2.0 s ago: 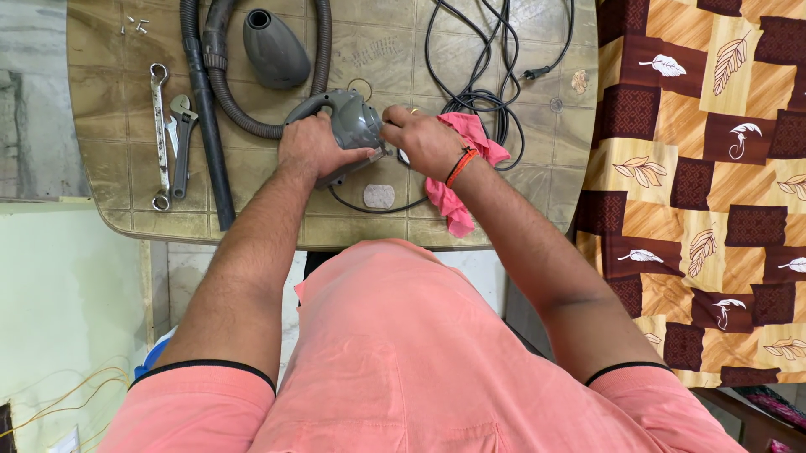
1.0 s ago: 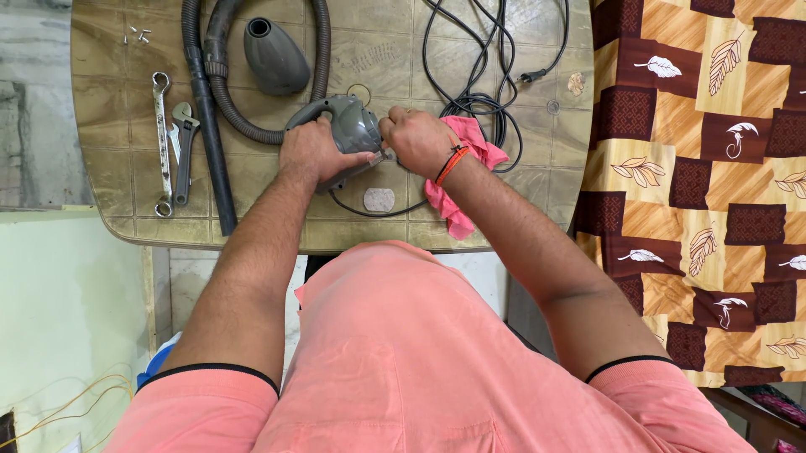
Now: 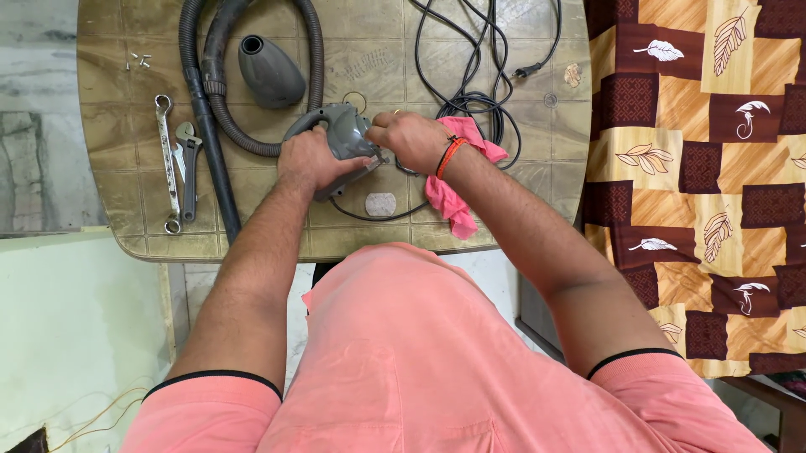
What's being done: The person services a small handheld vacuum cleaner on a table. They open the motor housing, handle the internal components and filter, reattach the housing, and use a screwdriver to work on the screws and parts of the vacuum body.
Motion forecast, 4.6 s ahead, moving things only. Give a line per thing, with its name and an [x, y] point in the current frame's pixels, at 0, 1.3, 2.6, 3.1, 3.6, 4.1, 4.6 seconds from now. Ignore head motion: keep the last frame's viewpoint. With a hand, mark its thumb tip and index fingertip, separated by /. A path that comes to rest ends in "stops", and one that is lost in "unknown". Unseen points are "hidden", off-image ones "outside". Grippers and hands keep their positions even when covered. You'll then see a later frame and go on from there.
grey handheld vacuum body: [339, 142] [350, 133] [350, 131] [351, 132] [349, 134] stops
black-handled screwdriver: hidden hidden [391, 131] [393, 132] [390, 134] [397, 118] [436, 177]
left hand: [371, 168]/[317, 144] [380, 161]/[329, 127] [382, 160]/[329, 127] [381, 160]/[330, 127] [379, 160]/[328, 132] stops
right hand: [389, 147]/[373, 138] [397, 146]/[391, 139] [393, 136]/[394, 120] [409, 132]/[396, 124] [410, 135]/[390, 130] [411, 120]/[391, 103] [389, 143]/[396, 143]

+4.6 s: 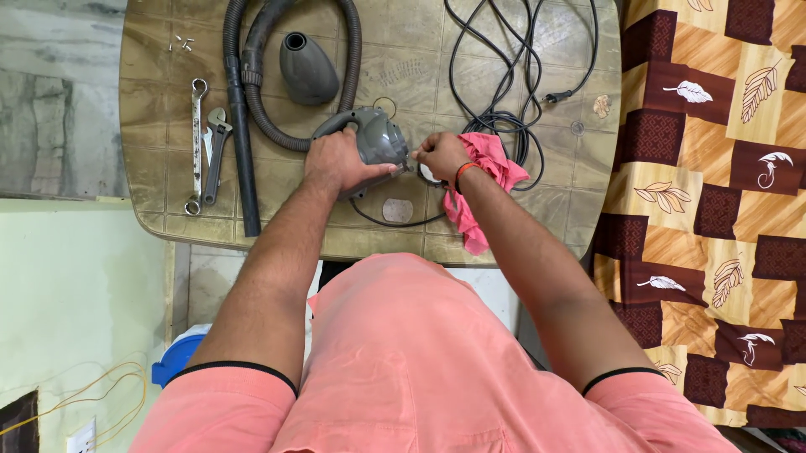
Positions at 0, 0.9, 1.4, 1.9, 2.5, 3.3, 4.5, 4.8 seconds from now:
grey handheld vacuum body: [369, 143] [373, 142] [373, 143] [373, 141] [375, 140] [409, 146] [440, 211] [440, 210]
black-handled screwdriver: [451, 191] [436, 183] [439, 184] [440, 184] [470, 167] [396, 93] hidden hidden
left hand: [394, 174]/[347, 140] [399, 172]/[351, 136] [399, 173]/[351, 135] [399, 172]/[351, 133] [401, 172]/[353, 134] [434, 179]/[395, 162] [492, 207]/[485, 190] [497, 211]/[489, 206]
right hand: [409, 152]/[415, 153] [409, 151]/[412, 156] [409, 153]/[412, 156] [405, 149]/[408, 156] [475, 128]/[470, 132] [381, 96]/[378, 90] [307, 75]/[298, 68] [298, 81]/[291, 73]

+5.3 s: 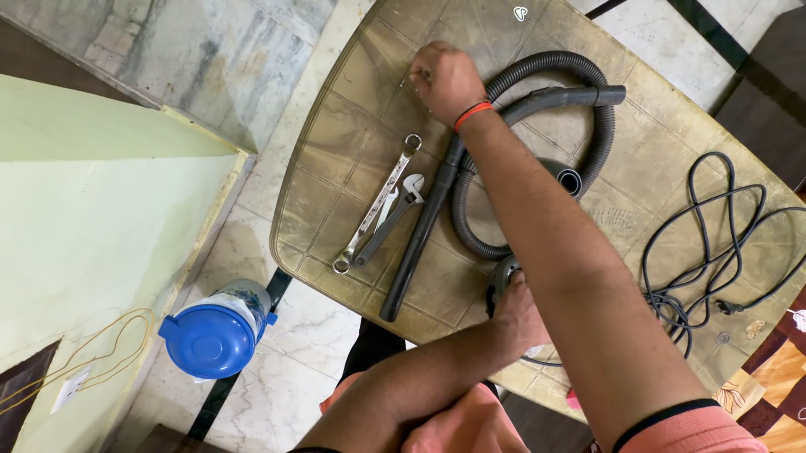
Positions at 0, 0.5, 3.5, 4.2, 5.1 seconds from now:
grey handheld vacuum body: [504, 281] [499, 266] [499, 217] [474, 197] [471, 197]
black-handled screwdriver: [426, 77] [436, 60] hidden [528, 262] [542, 265]
left hand: [560, 318]/[549, 307] [555, 306]/[543, 285] [517, 255]/[478, 198] [488, 234]/[452, 174] [485, 234]/[448, 175]
right hand: [420, 77]/[421, 72] [431, 62]/[428, 56] unknown

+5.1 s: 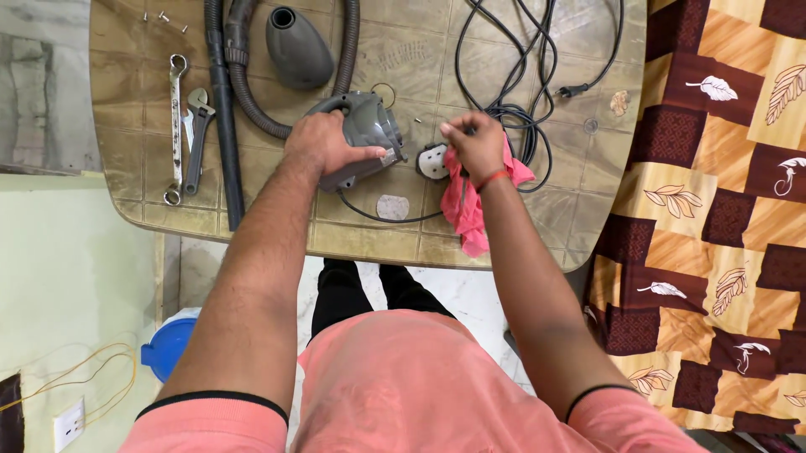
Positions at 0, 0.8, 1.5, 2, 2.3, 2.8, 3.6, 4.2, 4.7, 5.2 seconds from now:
black-handled screwdriver: [465, 170] [447, 214] [424, 195] [426, 189] [426, 186] [425, 184] [423, 187] [424, 189] [427, 188] [430, 186]
small silver screw: hidden [434, 169] [405, 155] [398, 155] [396, 153] [397, 156] [399, 159] [397, 158] [400, 156] [403, 154]
left hand: [384, 159]/[336, 126] [382, 160]/[331, 120] [383, 172]/[328, 120] [382, 176]/[327, 135] [382, 176]/[328, 136] [386, 174]/[330, 128] [385, 174]/[331, 136] [386, 174]/[331, 135] [387, 171]/[334, 130] [393, 170]/[340, 124]
right hand: [439, 124]/[446, 124] [436, 170]/[432, 171] [403, 154]/[403, 146] [395, 154]/[396, 146] [395, 154]/[396, 150] [396, 151]/[397, 148] [396, 151]/[398, 155] [398, 153]/[401, 158] [403, 147]/[407, 150] [404, 146]/[406, 143]

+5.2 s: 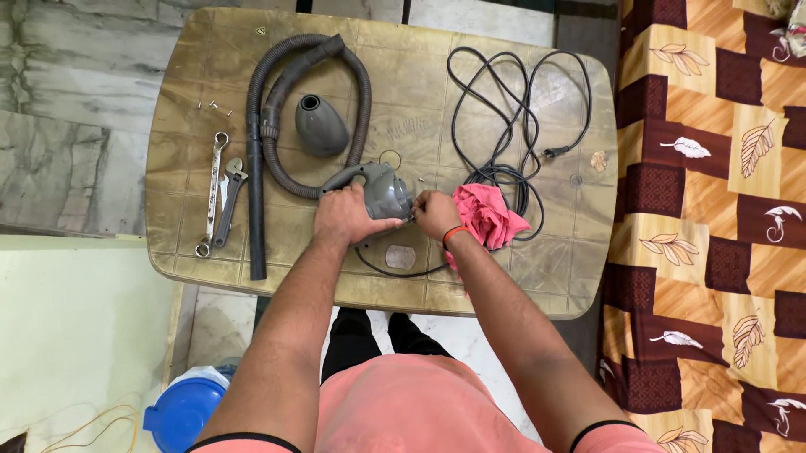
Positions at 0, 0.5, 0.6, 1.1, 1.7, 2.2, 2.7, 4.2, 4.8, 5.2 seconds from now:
grey handheld vacuum body: [377, 196] [378, 196] [378, 194] [378, 190] [382, 197] [396, 196] stops
black-handled screwdriver: [437, 242] [440, 241] [445, 238] [445, 239] [445, 241] [458, 234] [471, 196] [446, 193] [445, 193] [434, 199]
left hand: [401, 228]/[354, 188] [401, 226]/[354, 186] [402, 225]/[354, 183] [401, 217]/[356, 185] [406, 220]/[364, 191] [417, 217]/[376, 190] [421, 213]/[380, 188] [419, 217]/[375, 193] stops
right hand: [411, 207]/[413, 204] [416, 205]/[419, 208] [428, 201]/[431, 198] [422, 202]/[425, 206] [415, 200]/[418, 205] [441, 196]/[443, 195] [462, 201]/[466, 188] [442, 195]/[445, 181] [443, 195]/[445, 182] [436, 202]/[432, 174]

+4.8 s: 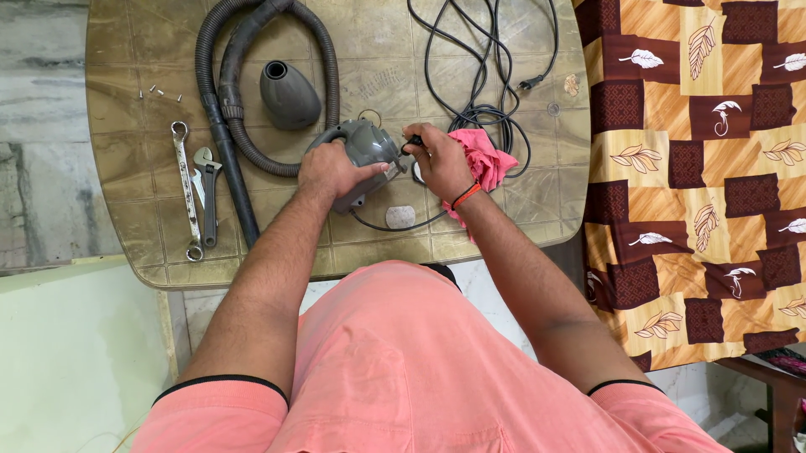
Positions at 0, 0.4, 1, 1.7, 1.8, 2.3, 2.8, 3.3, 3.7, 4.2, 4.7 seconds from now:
black-handled screwdriver: [412, 143] [402, 151] [393, 141] hidden hidden hidden hidden hidden hidden [395, 152] hidden
right hand: [410, 146]/[409, 131] [404, 154]/[396, 125] [381, 153]/[391, 134] [381, 155]/[396, 145] [381, 152]/[392, 142] [383, 154]/[406, 137] [396, 154]/[390, 143] [410, 158]/[388, 143] [385, 155]/[402, 145] [398, 153]/[399, 141] [403, 157]/[386, 145]

